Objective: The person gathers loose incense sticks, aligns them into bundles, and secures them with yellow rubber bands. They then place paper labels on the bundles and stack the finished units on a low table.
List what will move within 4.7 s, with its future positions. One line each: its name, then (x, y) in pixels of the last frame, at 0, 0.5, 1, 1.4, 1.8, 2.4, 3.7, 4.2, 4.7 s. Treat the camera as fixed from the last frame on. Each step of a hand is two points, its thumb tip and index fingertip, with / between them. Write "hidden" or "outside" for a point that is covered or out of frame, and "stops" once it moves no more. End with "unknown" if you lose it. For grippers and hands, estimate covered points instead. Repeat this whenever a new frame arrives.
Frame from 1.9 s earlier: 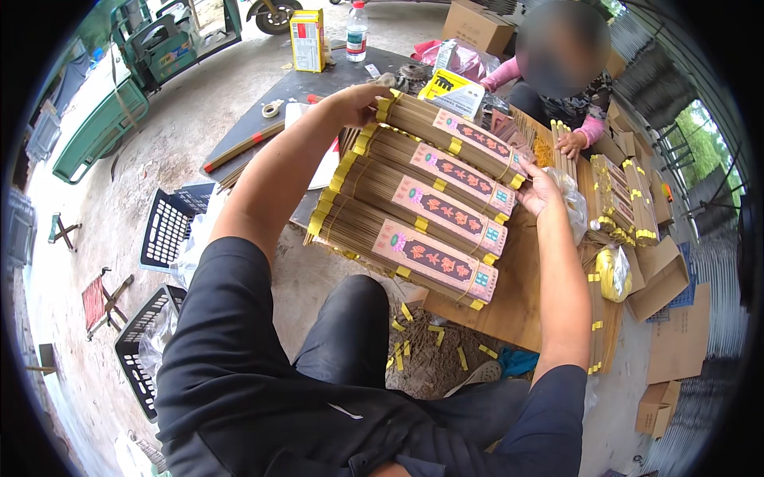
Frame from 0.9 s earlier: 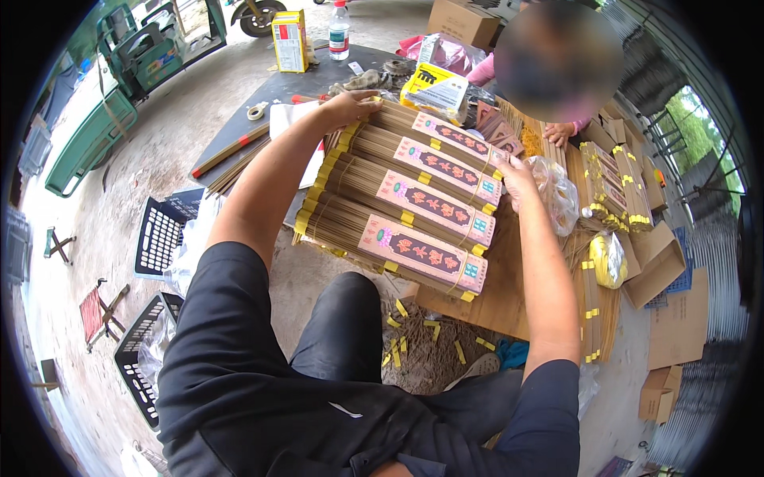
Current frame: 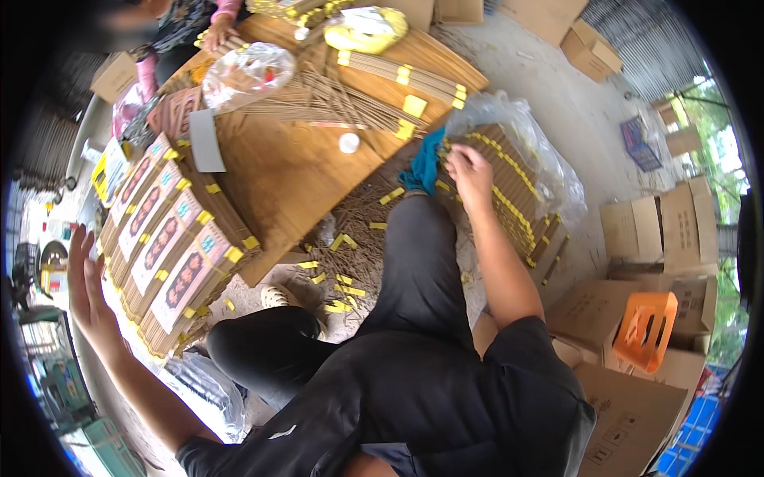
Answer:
left hand: (82, 260)/(78, 229) (378, 321)/(375, 320) (420, 340)/(417, 338) (428, 323)/(425, 318) (444, 227)/(441, 220) outside (358, 216)/(361, 211) stops
right hand: (453, 153)/(450, 148) (475, 254)/(476, 255) (536, 203)/(538, 203) (486, 119)/(484, 112) (415, 115)/(412, 102) (328, 108)/(328, 102) (512, 205)/(520, 216) (511, 200)/(515, 205) (538, 192)/(536, 194)

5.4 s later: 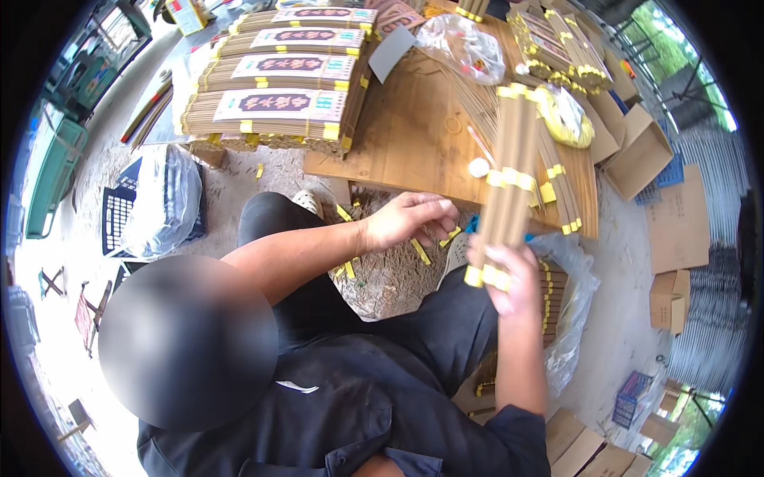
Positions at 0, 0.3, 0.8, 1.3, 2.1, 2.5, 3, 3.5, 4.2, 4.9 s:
bunch of yellow-banded incense bundles: (510, 179) (432, 150) (430, 155) (429, 159) (429, 158) (430, 156) (429, 157) (419, 150) (428, 148) (428, 148)
left hand: (446, 204)/(455, 218) (423, 187)/(431, 194) (431, 201)/(431, 202) (432, 209)/(430, 205) (428, 208)/(425, 206) (429, 209)/(427, 206) (424, 199)/(424, 204) (402, 196)/(410, 201) (345, 205)/(349, 225) (400, 249)/(394, 255)
right hand: (492, 246)/(484, 228) (425, 199)/(419, 193) (446, 189)/(437, 200) (445, 196)/(452, 206) (440, 209)/(438, 203) (439, 209)/(438, 203) (443, 208)/(437, 210) (418, 192)/(422, 204) (525, 313)/(541, 330) (520, 314)/(533, 330)

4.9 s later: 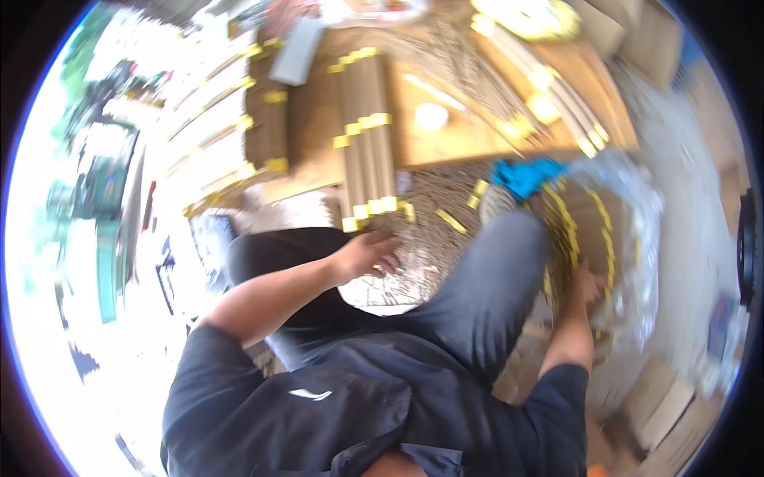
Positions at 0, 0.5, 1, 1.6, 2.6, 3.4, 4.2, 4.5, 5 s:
bunch of yellow-banded incense bundles: (363, 128) (363, 128) (363, 128) (363, 128) (363, 128) (363, 128) (363, 128) (357, 125) (376, 114)
handful of yellow-banded incense bundles: hidden hidden hidden hidden (603, 271) (607, 276) (401, 115) (358, 108) hidden
left hand: (395, 239)/(399, 244) (401, 250)/(405, 259) (398, 262)/(401, 254) (399, 260)/(404, 247) (401, 256)/(408, 239) (403, 262)/(410, 243) (363, 175)/(376, 164) (355, 124)/(342, 122) (362, 103)/(363, 123)
right hand: (582, 258)/(601, 272) (579, 244)/(606, 273) (581, 247)/(608, 278) (583, 246)/(613, 272) (587, 259)/(615, 283) (589, 272)/(610, 291) (422, 198)/(436, 113) (364, 170)/(393, 96) (372, 90)/(393, 103)

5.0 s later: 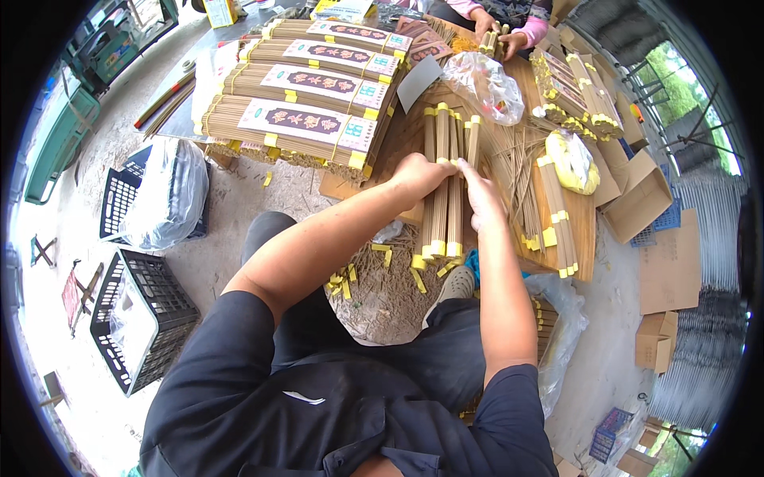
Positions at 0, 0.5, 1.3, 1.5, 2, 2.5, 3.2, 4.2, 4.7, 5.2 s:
bunch of yellow-banded incense bundles: (446, 176) (450, 179) (496, 135) (497, 129) (503, 128) (507, 123) (509, 133) (518, 132) (520, 131) (510, 129)
left hand: (456, 168)/(435, 177) (453, 170)/(442, 167) (496, 180)/(475, 100) (509, 168)/(484, 94) (506, 164)/(492, 98) (512, 162)/(492, 93) (508, 177)/(486, 95) (513, 176)/(493, 96) (505, 164)/(489, 96) (511, 173)/(502, 103)
right hand: (461, 160)/(457, 174) (460, 152)/(464, 165) (521, 158)/(532, 108) (528, 132)/(534, 100) (526, 135)/(521, 115) (540, 126)/(523, 106) (546, 132)/(527, 115) (562, 147)/(559, 104) (550, 144)/(560, 108) (547, 138)/(548, 104)

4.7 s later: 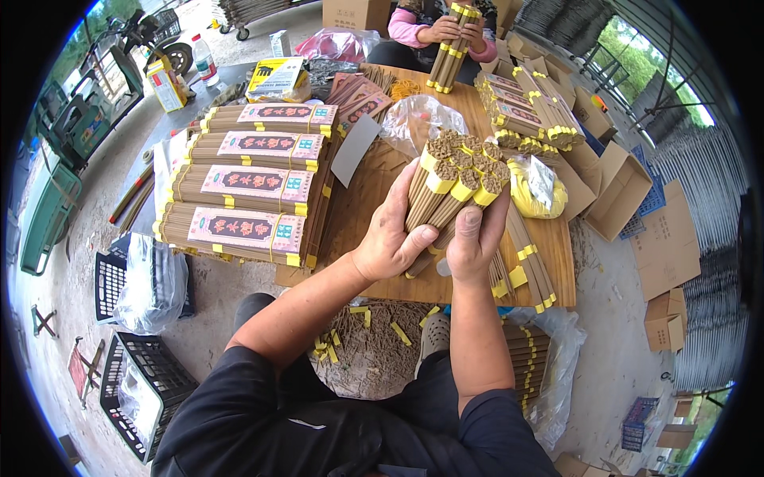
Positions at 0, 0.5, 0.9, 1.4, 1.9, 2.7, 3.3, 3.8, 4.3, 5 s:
bunch of yellow-banded incense bundles: (449, 194) (440, 192) (440, 192) (446, 200) (445, 198) (427, 180) (415, 181) (404, 176) (393, 184) (394, 190)
pair of yellow-banded incense bundles: hidden hidden hidden hidden hidden hidden (448, 203) (453, 200) (482, 204) (546, 216)
left hand: (437, 235)/(411, 162) (446, 242)/(429, 163) (437, 255)/(434, 187) (439, 263)/(438, 197) (433, 257)/(434, 188) (410, 216)/(421, 173) (424, 211)/(427, 170) (427, 192)/(415, 165) (411, 168)/(408, 154) (388, 165)/(399, 161)
right hand: (470, 216)/(490, 155) (471, 204)/(477, 153) (457, 212)/(470, 160) (468, 199)/(507, 156) (475, 193)/(480, 150) (431, 170)/(473, 135) (439, 191)/(455, 175) (446, 183)/(458, 164) (473, 183)/(495, 159) (540, 206)/(553, 191)

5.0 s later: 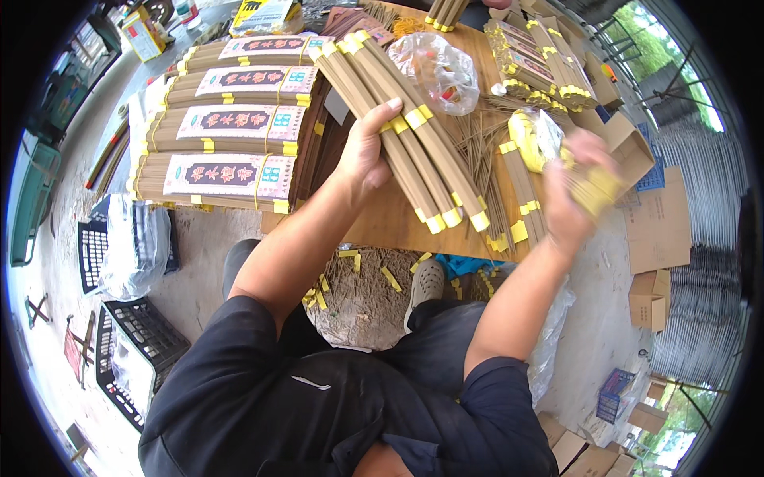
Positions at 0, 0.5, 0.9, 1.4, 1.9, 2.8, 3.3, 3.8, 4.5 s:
bunch of yellow-banded incense bundles: (400, 129) (394, 174) (396, 171) (393, 167) (396, 154) (428, 106) (460, 126) (461, 133) (471, 139)
pair of yellow-banded incense bundles: (573, 181) (475, 166) (469, 162) (465, 155) (508, 127) (484, 124) (495, 141) (495, 147) hidden
left hand: (396, 101)/(407, 99) (386, 152)/(403, 153) (390, 149)/(405, 150) (388, 144)/(405, 147) (395, 135)/(404, 127) (445, 136)/(431, 89) (451, 166)/(428, 94) (453, 163)/(425, 80) (457, 181)/(440, 105)
right hand: (566, 168)/(585, 157) (465, 187)/(446, 179) (477, 150)/(502, 149) (459, 142)/(499, 137) (485, 145)/(495, 101) (461, 122)/(477, 94) (458, 137)/(485, 99) (467, 141)/(503, 112) (493, 161)/(507, 109)

